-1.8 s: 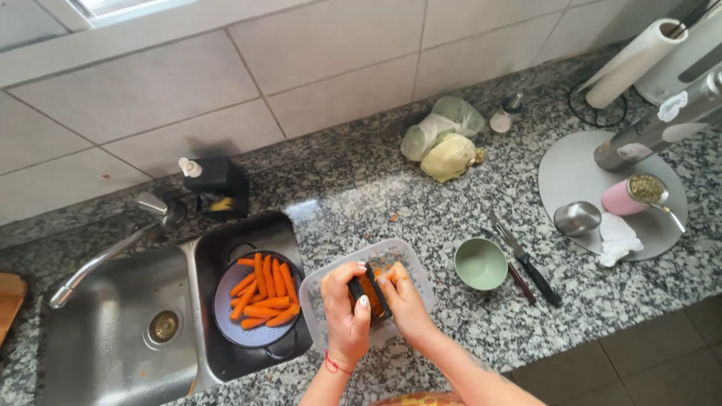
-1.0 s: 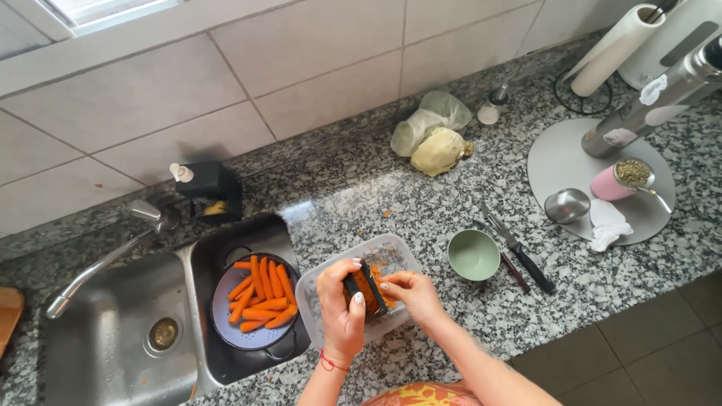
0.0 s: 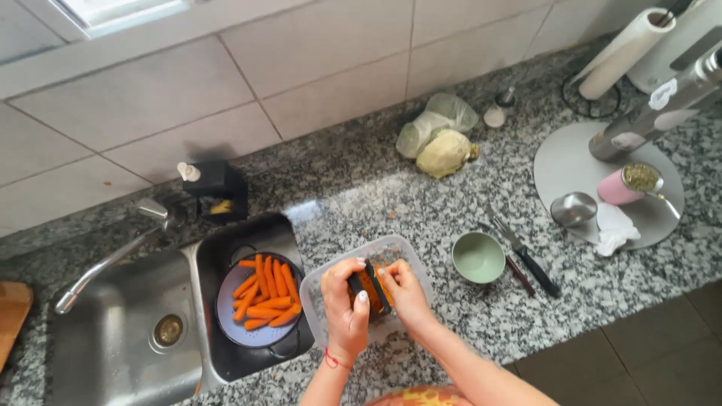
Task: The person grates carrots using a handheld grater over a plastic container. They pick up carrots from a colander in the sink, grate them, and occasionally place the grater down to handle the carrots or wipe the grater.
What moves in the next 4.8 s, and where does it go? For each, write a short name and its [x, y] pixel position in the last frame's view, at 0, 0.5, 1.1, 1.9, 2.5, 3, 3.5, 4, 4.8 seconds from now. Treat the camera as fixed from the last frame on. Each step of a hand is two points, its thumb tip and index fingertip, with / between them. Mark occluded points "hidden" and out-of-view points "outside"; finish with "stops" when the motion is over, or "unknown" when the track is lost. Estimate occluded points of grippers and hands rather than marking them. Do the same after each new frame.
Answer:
short carrot stub: [382, 274] [381, 276] [382, 281] [386, 278] [403, 279] [472, 251] [478, 270] stops
left hand: [360, 290]/[364, 270] [359, 291]/[363, 270] [358, 291]/[362, 271] [355, 295]/[359, 274] [323, 310]/[309, 282] [317, 324]/[303, 307] [313, 346]/[307, 334] [348, 317]/[335, 287] [370, 298]/[372, 283]
right hand: [382, 272]/[386, 282] [380, 275]/[383, 283] [381, 275]/[383, 282] [381, 278]/[383, 282] [405, 287]/[398, 274] [470, 258]/[464, 249] [403, 284]/[392, 282] [389, 288]/[382, 278] [393, 298]/[382, 292]

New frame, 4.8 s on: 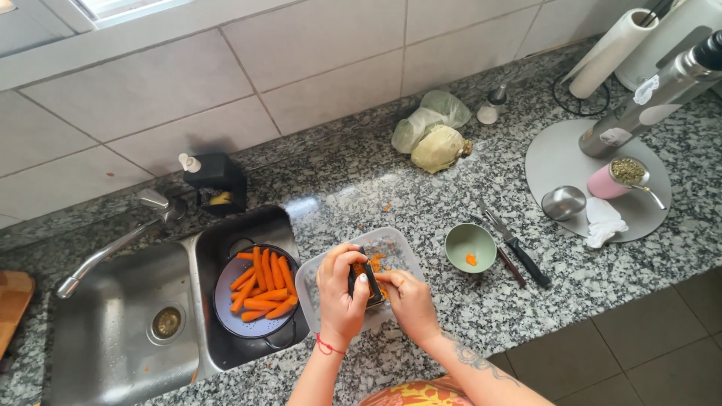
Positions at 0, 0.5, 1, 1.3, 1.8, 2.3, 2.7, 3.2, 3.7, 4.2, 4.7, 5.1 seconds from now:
small carrot piece: [379, 277] [384, 281] [376, 268] [373, 260] [375, 261] [373, 261] [375, 259] hidden hidden hidden hidden hidden
whole peeled carrot: hidden hidden hidden hidden hidden hidden hidden hidden [262, 272] [350, 248] [395, 272] [389, 266]
left hand: [361, 275]/[364, 262] [361, 274]/[363, 262] [362, 273]/[363, 263] [361, 272]/[363, 263] [361, 272]/[362, 264] [361, 272]/[361, 265] [360, 272]/[361, 264] [247, 277]/[238, 272] [265, 273]/[254, 269] [356, 259]/[347, 239] [359, 273]/[361, 263] [358, 269]/[360, 264]
right hand: [385, 282]/[375, 277] [378, 279]/[374, 279] [380, 266]/[379, 274] [374, 260]/[379, 276] [376, 262]/[380, 278] [374, 265]/[379, 283] [373, 264]/[375, 280] [385, 274]/[385, 268] [402, 274]/[387, 259] [386, 228]/[360, 224] [398, 262]/[407, 269] [387, 255]/[397, 263]

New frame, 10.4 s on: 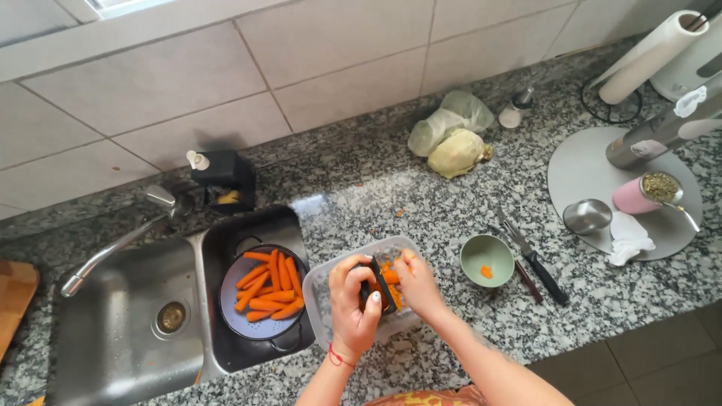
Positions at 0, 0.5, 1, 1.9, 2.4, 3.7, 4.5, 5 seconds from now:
right hand: [397, 260]/[409, 270] [394, 258]/[408, 267] [394, 261]/[403, 271] [395, 268]/[403, 276] [392, 264]/[399, 274] [388, 262]/[392, 273] [387, 260]/[389, 269] [387, 259]/[385, 265]

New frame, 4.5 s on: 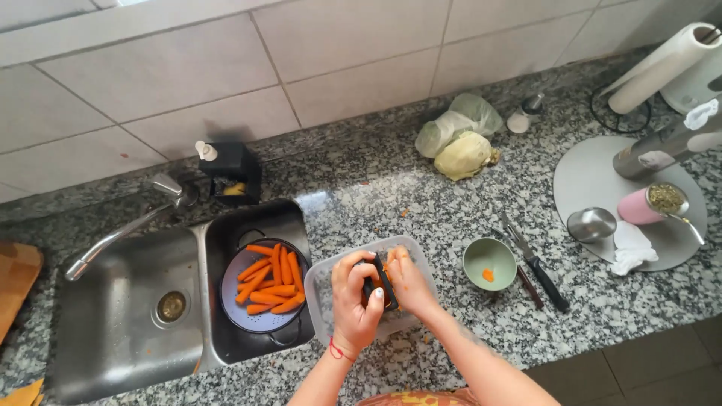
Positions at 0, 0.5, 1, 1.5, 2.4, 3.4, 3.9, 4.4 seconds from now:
black-handled box grater: [378, 285] [379, 288] [380, 286] [380, 285] [377, 254] [378, 263] [378, 253] [378, 260]
whole peeled carrot: [388, 268] [390, 269] [390, 264] [388, 264] [389, 243] hidden hidden [389, 251]
left hand: [378, 286]/[377, 282] [378, 286]/[377, 282] [380, 286]/[378, 282] [379, 286]/[378, 282] [376, 256]/[377, 255] stops
right hand: [390, 260]/[392, 269] [391, 259]/[389, 265] [389, 260]/[388, 270] [386, 259]/[388, 270] [392, 237]/[400, 255] [388, 244]/[399, 255] [387, 244]/[396, 255] [390, 242]/[396, 263]

